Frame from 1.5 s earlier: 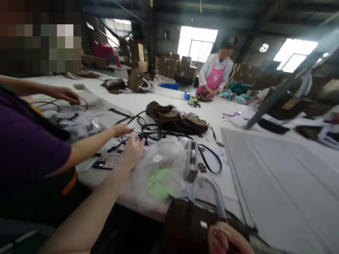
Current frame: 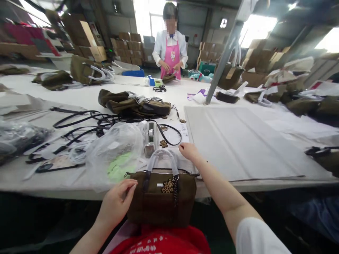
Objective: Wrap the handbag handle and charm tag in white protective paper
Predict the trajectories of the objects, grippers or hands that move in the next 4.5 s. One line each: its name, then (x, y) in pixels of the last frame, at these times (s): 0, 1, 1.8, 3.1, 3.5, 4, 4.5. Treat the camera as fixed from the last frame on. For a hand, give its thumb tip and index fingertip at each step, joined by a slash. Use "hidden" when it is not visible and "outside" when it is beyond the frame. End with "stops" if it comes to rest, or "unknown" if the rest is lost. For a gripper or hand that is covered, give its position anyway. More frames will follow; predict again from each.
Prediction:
olive handbag with white-wrapped handles: (162, 198) (151, 191) (148, 192) (150, 182) (148, 184) (144, 183) (144, 187)
translucent plastic bag with green tags: (115, 157) (115, 157) (115, 157) (112, 159) (116, 160) (108, 161) (116, 169)
left hand: (136, 187)/(138, 187) (141, 176)/(141, 170) (139, 173)/(135, 175) (138, 173)/(135, 176) (137, 175)/(137, 171) (137, 174)/(134, 175) (137, 174)/(136, 174)
right hand: (180, 147)/(180, 150) (165, 177)/(163, 175) (156, 130)/(157, 130) (121, 137)/(123, 131) (116, 170)/(116, 162) (109, 145)/(114, 141) (119, 162)/(127, 155)

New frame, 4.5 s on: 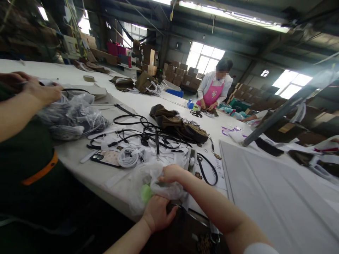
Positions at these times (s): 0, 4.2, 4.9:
white protective paper sheet: (237, 136) (228, 128) (215, 131)
translucent plastic bag with green tags: (153, 186) hidden (150, 168)
right hand: (158, 181)/(164, 175) (230, 139)/(234, 140) (218, 154)/(218, 151)

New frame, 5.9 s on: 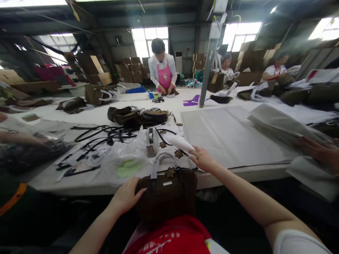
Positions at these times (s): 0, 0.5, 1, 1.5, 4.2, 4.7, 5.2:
white protective paper sheet: (179, 143) (164, 143) (166, 145) (164, 144) (153, 186) (138, 200) (146, 199)
leopard flower charm with braided cord: (171, 173) (171, 173) (171, 173) (171, 173) hidden (171, 170) (181, 170)
left hand: (143, 188)/(141, 181) (137, 177)/(136, 170) (154, 148)/(147, 148) (149, 144)/(144, 145) (145, 173)/(152, 176) (139, 181)/(142, 184) (147, 183)/(150, 188)
right hand: (189, 156)/(187, 153) (175, 151)/(174, 151) (176, 149)/(176, 150) (175, 139)/(180, 140) (166, 177)/(165, 178) (176, 173)/(177, 170) (175, 169)/(170, 168)

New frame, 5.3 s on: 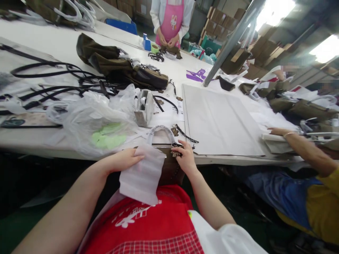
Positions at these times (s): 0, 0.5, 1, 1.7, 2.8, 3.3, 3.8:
white protective paper sheet: (142, 175) (158, 171) (165, 176) (170, 176) (168, 178) (169, 180) (165, 176)
leopard flower charm with braided cord: (176, 151) (178, 152) (180, 154) (174, 161) (172, 163) (173, 166) hidden
left hand: (146, 158)/(145, 161) (158, 159)/(157, 160) (168, 161)/(169, 162) (176, 158)/(173, 157) (165, 156)/(162, 157) (172, 166)/(177, 160) (171, 168)/(180, 157)
right hand: (177, 153)/(171, 149) (179, 156)/(176, 149) (183, 159)/(178, 152) (181, 172)/(175, 164) (175, 174)/(174, 172) (176, 169)/(175, 163) (185, 154)/(182, 153)

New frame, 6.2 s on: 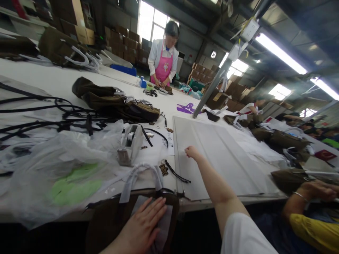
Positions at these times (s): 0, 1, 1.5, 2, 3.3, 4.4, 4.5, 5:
white protective paper sheet: (154, 222) (150, 244) outside outside (146, 250) (144, 250) (144, 250) outside
leopard flower charm with braided cord: hidden (156, 221) (159, 220) (155, 224) (151, 231) (150, 235) (150, 236) (144, 225)
left hand: (154, 225)/(169, 209) (155, 253)/outside (158, 214)/(155, 214) (158, 216)/(158, 218) (152, 239)/(150, 240) (151, 241)/(150, 242) (152, 241)/(151, 242) (148, 231)/(152, 212)
right hand: (183, 148)/(185, 150) (159, 253)/outside (163, 225)/(160, 227) (164, 233)/(163, 226) (170, 234)/(169, 240) (163, 234)/(160, 240) (160, 233)/(156, 242) (163, 226)/(159, 226)

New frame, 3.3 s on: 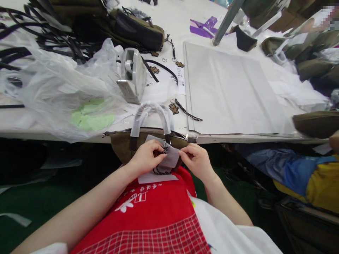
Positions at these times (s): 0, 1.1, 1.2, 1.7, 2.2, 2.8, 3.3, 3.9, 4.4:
white protective paper sheet: (160, 159) (159, 160) (159, 160) (158, 168) (158, 164) (159, 168) (158, 164) stops
leopard flower charm with braided cord: (163, 150) (163, 152) (163, 153) (157, 147) (158, 146) (163, 148) (162, 146) stops
left hand: (164, 154)/(163, 155) (164, 155)/(163, 156) (165, 156)/(164, 156) (161, 150)/(163, 139) (162, 148)/(164, 140) (164, 144)/(166, 143) (166, 139)/(166, 140) (166, 137)/(166, 132) (168, 137)/(168, 138)
right hand: (180, 152)/(179, 156) (174, 152)/(171, 156) (171, 152)/(168, 156) (173, 148)/(171, 148) (173, 147)/(170, 150) (170, 144)/(169, 147) (172, 144)/(169, 146) (170, 142)/(169, 137) (168, 134)/(163, 134)

